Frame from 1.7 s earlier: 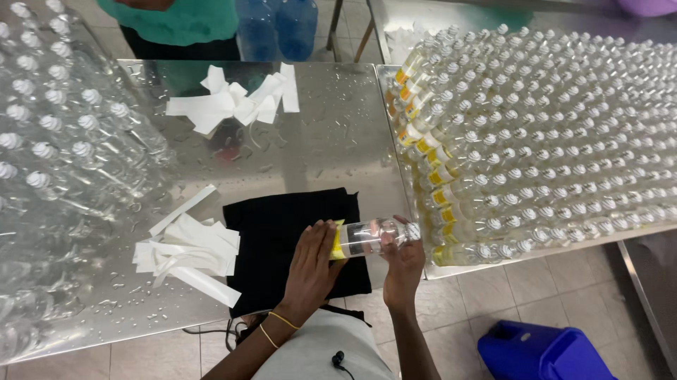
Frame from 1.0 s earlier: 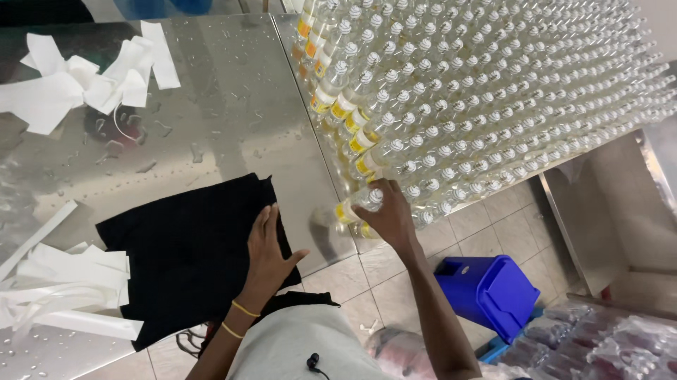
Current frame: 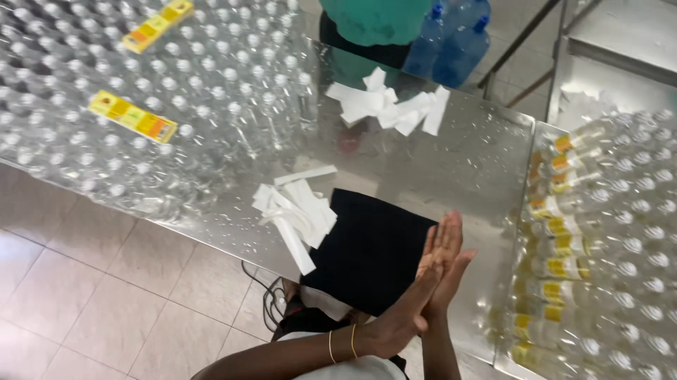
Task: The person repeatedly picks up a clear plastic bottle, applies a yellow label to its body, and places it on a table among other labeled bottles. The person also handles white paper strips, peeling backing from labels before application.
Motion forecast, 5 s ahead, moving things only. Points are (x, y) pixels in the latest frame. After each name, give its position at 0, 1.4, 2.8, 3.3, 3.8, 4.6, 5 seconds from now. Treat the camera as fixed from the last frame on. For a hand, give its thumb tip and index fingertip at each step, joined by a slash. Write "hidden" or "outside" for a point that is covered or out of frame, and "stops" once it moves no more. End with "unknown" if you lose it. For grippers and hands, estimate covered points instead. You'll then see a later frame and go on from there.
clear plastic bottle: hidden (343, 185) (377, 261) stops
yellow label: hidden (131, 112) (410, 246) (385, 228) (362, 237) (370, 230) (387, 239)
white backing paper strip: hidden hidden hidden hidden (394, 249) (351, 247) (355, 239)
left hand: (416, 309)/(440, 263) (142, 128)/(143, 123) (392, 233)/(395, 230) (380, 233)/(384, 231) (333, 199)/(333, 199) (346, 220)/(347, 215) (387, 251)/(389, 226)
right hand: (460, 260)/(447, 221) (346, 175)/(374, 164) (400, 245)/(403, 225) (393, 240)/(388, 226) (409, 270)/(396, 269) (394, 232)/(391, 229) (393, 236)/(388, 234)

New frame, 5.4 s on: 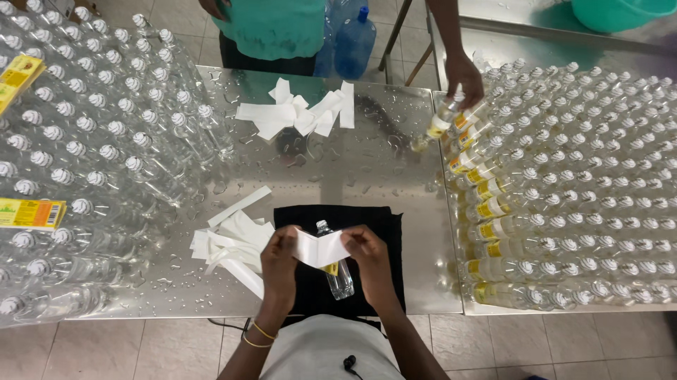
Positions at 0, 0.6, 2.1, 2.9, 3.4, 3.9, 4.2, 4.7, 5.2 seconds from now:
clear plastic bottle: (336, 269) (336, 269) (336, 269) (336, 269) (334, 253) (321, 256) (327, 254) (365, 252) (415, 255)
yellow label: (333, 251) (355, 231) (339, 278) (339, 280) (342, 274) (349, 266) (353, 276) (348, 258) (379, 244)
white backing paper strip: (307, 248) (232, 229) (238, 226) (238, 226) (238, 226) (238, 226) (238, 226) (238, 226) hidden
left hand: (291, 232)/(299, 231) (229, 236)/(205, 228) (329, 281)/(323, 286) (330, 283)/(323, 287) (338, 278)/(327, 282) (329, 247)/(320, 248) (335, 255)/(323, 244) (371, 262)/(344, 218) (385, 268)/(380, 239)
right hand: (345, 239)/(342, 237) (370, 228)/(369, 227) (356, 277)/(357, 281) (354, 277)/(355, 280) (341, 282)/(358, 275) (344, 290)/(360, 261) (343, 280)/(358, 247) (346, 266)/(397, 219) (419, 259)/(449, 242)

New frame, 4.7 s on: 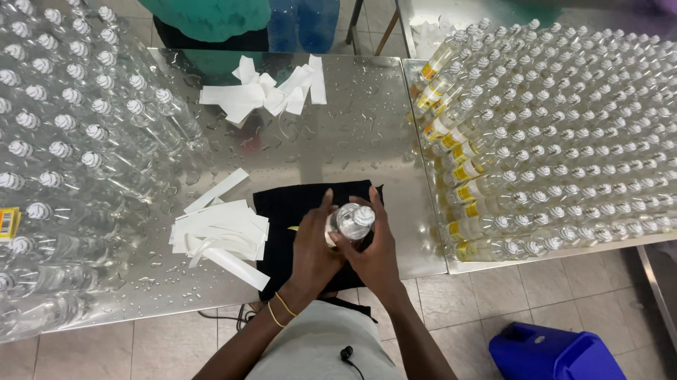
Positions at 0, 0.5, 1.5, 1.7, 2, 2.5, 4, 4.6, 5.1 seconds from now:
clear plastic bottle: (348, 224) (400, 222) (474, 206) (461, 188) hidden hidden hidden (474, 204) (474, 204)
yellow label: (332, 232) (360, 216) (457, 209) hidden hidden hidden hidden (458, 208) (458, 208)
yellow label: hidden hidden hidden hidden outside outside (122, 190) (312, 199) (322, 202)
left hand: (355, 233)/(324, 193) (370, 239)/(362, 210) (352, 252)/(324, 222) (334, 238)/(316, 216) (289, 219)/(306, 187) (58, 272)/(64, 229) (90, 212)/(75, 196) (292, 206)/(287, 193) (306, 208)/(302, 199)
right hand: (331, 240)/(377, 188) (402, 226)/(429, 206) (469, 205)/(486, 192) (445, 199)/(453, 185) (309, 256)/(302, 210) (128, 322)/(108, 273) (305, 227)/(316, 209) (306, 211)/(310, 184) (317, 213)/(318, 190)

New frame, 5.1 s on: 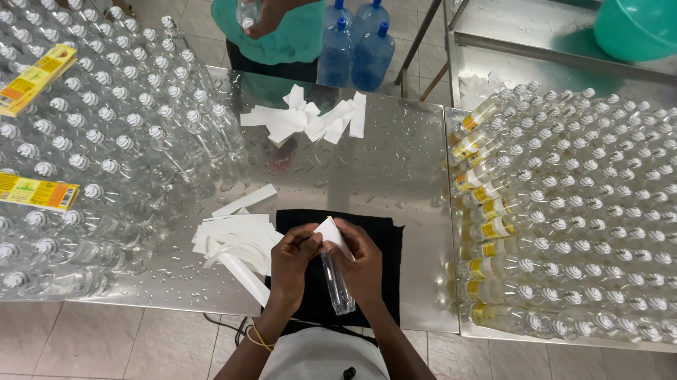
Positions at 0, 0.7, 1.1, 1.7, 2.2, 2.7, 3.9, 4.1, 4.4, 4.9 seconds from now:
yellow label: (333, 235) (299, 251) (305, 265) (325, 242) (336, 232) (366, 223) (317, 271) (313, 275) (329, 266) (342, 283)
white backing paper strip: hidden hidden hidden hidden (287, 233) (236, 225) stops
left hand: (318, 238)/(317, 228) (293, 225)/(292, 220) (318, 244)/(313, 224) (324, 260)/(325, 241) (264, 237)/(270, 235) (244, 238)/(230, 226) (291, 258)/(315, 268) (311, 273)/(307, 270) (319, 270)/(320, 271) (333, 288)/(329, 293)
right hand: (327, 245)/(334, 223) (339, 266)/(338, 260) (334, 249)/(335, 233) (330, 253)/(335, 246) (365, 242)/(371, 236) (387, 234)/(392, 229) (337, 304)/(330, 305) (347, 312)/(342, 309) (384, 277)/(385, 263) (361, 285)/(360, 285)

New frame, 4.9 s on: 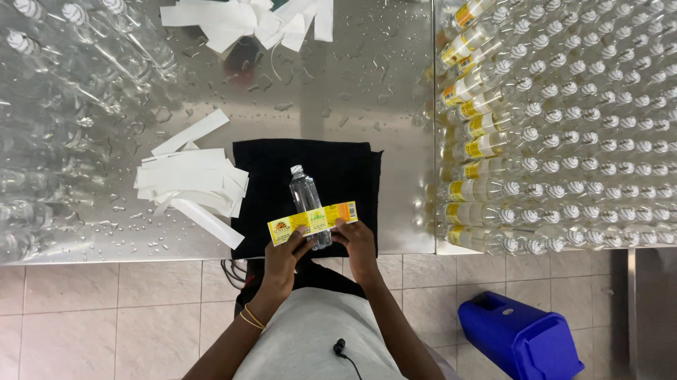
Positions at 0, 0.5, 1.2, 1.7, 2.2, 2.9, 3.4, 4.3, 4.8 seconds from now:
clear plastic bottle: (309, 205) (309, 205) (307, 205) (291, 209) (273, 211) (301, 214) (380, 211) (475, 168) hidden
yellow label: (313, 222) (313, 227) (312, 228) (314, 225) (298, 235) (294, 218) (344, 211) (459, 166) hidden
left hand: (305, 226)/(301, 231) (308, 231)/(303, 237) (310, 230)/(303, 237) (287, 218)/(270, 202) (283, 206)/(269, 190) (322, 221)/(280, 161) (353, 221)/(344, 188) (339, 215)/(310, 174) (242, 176)/(273, 141)
right hand: (335, 219)/(335, 217) (333, 223)/(335, 220) (325, 226)/(333, 221) (310, 249)/(351, 204) (297, 235)/(322, 197) (291, 208)/(352, 150) (380, 214)/(418, 184) (473, 165)/(484, 146) (268, 233)/(263, 181)

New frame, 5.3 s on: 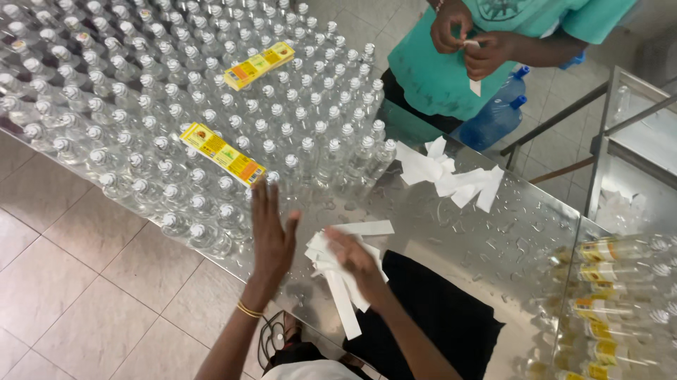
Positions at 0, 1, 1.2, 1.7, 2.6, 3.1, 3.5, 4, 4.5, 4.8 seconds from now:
clear plastic bottle: hidden (420, 321) (421, 339) (474, 373) stops
yellow label: (223, 154) (332, 191) (403, 247) (488, 323) (481, 337) (469, 356) outside (479, 314) (472, 326) (474, 338)
left hand: (298, 218)/(278, 184) (307, 198)/(303, 186) (373, 238)/(367, 217) (460, 314)/(459, 301) (452, 327)/(456, 317) (449, 322)/(455, 314) (455, 323)/(457, 315) (432, 295)/(433, 286) (448, 305)/(451, 289) (455, 325)/(472, 313)
right hand: (346, 252)/(338, 227) (420, 302)/(439, 291) (415, 319)/(437, 304) (475, 326)/(492, 306) (473, 338)/(480, 321) (461, 340)/(474, 313) (468, 343)/(466, 321) (511, 346)/(496, 342) (504, 344)/(503, 330) (477, 328)/(476, 310)

